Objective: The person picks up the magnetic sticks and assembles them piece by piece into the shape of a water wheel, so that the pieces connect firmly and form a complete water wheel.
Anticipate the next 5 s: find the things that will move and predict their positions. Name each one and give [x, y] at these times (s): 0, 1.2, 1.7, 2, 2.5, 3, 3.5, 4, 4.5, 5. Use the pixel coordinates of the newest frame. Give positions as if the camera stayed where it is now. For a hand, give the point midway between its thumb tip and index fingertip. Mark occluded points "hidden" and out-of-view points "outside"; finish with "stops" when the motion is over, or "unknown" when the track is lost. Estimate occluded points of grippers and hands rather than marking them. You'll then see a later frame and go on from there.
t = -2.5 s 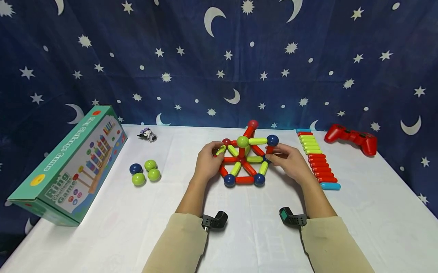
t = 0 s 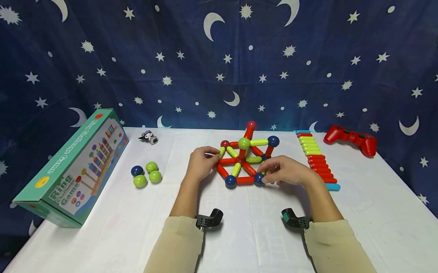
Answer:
light blue magnetic stick: [332, 187] [332, 187] [332, 187] [332, 187] [328, 192] [285, 153] [266, 141] [261, 140] stops
right hand: [262, 178] [269, 159] [288, 156] [318, 172] [326, 195] [282, 158] [263, 144] [257, 143] [256, 142] [304, 159]

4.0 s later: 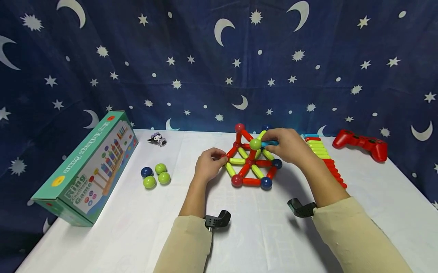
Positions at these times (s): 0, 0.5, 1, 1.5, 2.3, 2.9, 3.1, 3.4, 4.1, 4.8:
red magnetic stick: [340, 185] [340, 185] [340, 185] [334, 186] [296, 171] [278, 154] stops
left hand: [227, 157] [228, 157] [227, 157] [228, 157] [227, 157] [228, 156] [228, 157] [227, 157] [207, 152] [153, 166]
right hand: [265, 146] [265, 145] [313, 163] [339, 189] [295, 171] [279, 154] stops

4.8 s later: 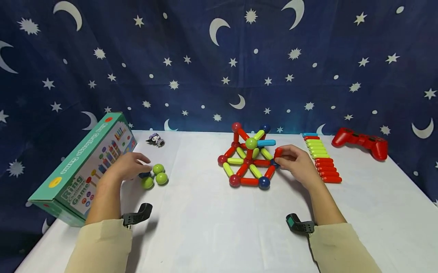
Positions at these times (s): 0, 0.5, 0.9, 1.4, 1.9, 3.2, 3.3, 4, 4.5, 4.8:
red magnetic stick: [277, 154] [278, 154] [278, 154] [278, 153] hidden [278, 155] [278, 155] [278, 154] [271, 144] [268, 143]
dark blue magnetic ball: [144, 174] [177, 148] [208, 125] [275, 133] [284, 140] [281, 144] [281, 144] [281, 144] [275, 134] [271, 132]
left hand: [150, 166] [159, 140] [212, 123] [282, 134] [291, 143] [270, 129] [255, 127] [226, 154] [224, 151] [227, 153]
right hand: [279, 155] [279, 155] [279, 155] [278, 155] [279, 155] [279, 156] [278, 157] [280, 160] [276, 162] [277, 165]

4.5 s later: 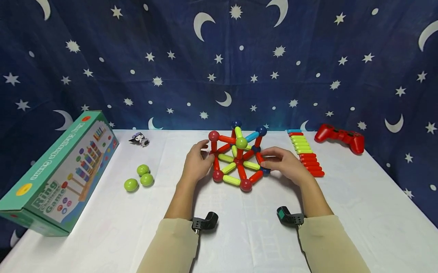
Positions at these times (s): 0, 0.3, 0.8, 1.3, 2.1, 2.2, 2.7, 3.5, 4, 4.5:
red magnetic stick: [316, 174] [316, 174] [315, 174] [313, 174] [290, 164] [284, 157] [260, 145] stops
right hand: [262, 159] [264, 162] [280, 156] [317, 172] [291, 169] [284, 162] [260, 147] [259, 146] [297, 156] [318, 173]

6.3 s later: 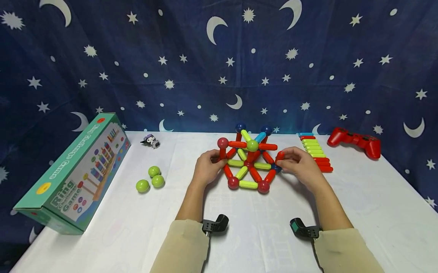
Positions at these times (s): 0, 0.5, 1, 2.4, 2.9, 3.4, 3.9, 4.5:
green magnetic ball: [142, 186] [142, 186] [142, 186] [142, 186] [181, 147] [251, 145] [289, 141] [286, 145]
left hand: [227, 158] [226, 157] [220, 155] [146, 183] [185, 145] [260, 144] [297, 142] [296, 148]

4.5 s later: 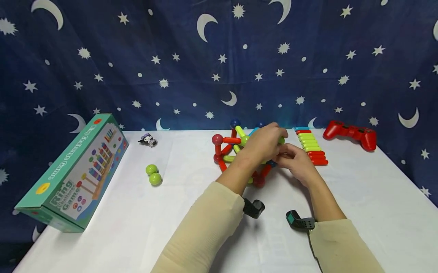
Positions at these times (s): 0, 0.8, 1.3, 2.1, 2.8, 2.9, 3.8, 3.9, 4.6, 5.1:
light blue magnetic stick: [253, 132] [253, 132] [253, 132] [254, 134] [261, 135] [261, 137] [261, 142] [257, 145] [251, 148] [242, 147]
red magnetic stick: [259, 136] [259, 136] [259, 136] [259, 137] [270, 142] [272, 145] [272, 157] [268, 163] [253, 170] [237, 170]
dark blue magnetic ball: [261, 126] [261, 126] [261, 126] [261, 127] [273, 132] [274, 137] [275, 147] [270, 153] [254, 160] [237, 158]
red magnetic stick: [262, 142] [262, 142] [262, 142] [262, 143] [259, 145] [256, 147] [249, 147] [244, 147] [236, 144] [232, 139]
red magnetic stick: hidden hidden [273, 154] [273, 154] [268, 162] [264, 167] [249, 170] [240, 170] [223, 161] [217, 152]
green magnetic ball: [280, 140] [279, 143] [277, 145] [278, 144] [273, 153] [269, 156] [253, 159] [242, 159] [225, 151] [218, 142]
left hand: [289, 142] [287, 146] [228, 126] [231, 178] [220, 160] [217, 158] [221, 160] [216, 158] [222, 159] [218, 156]
right hand: [276, 153] [276, 155] [273, 157] [273, 158] [272, 168] [273, 170] [273, 162] [271, 167] [276, 161] [280, 165]

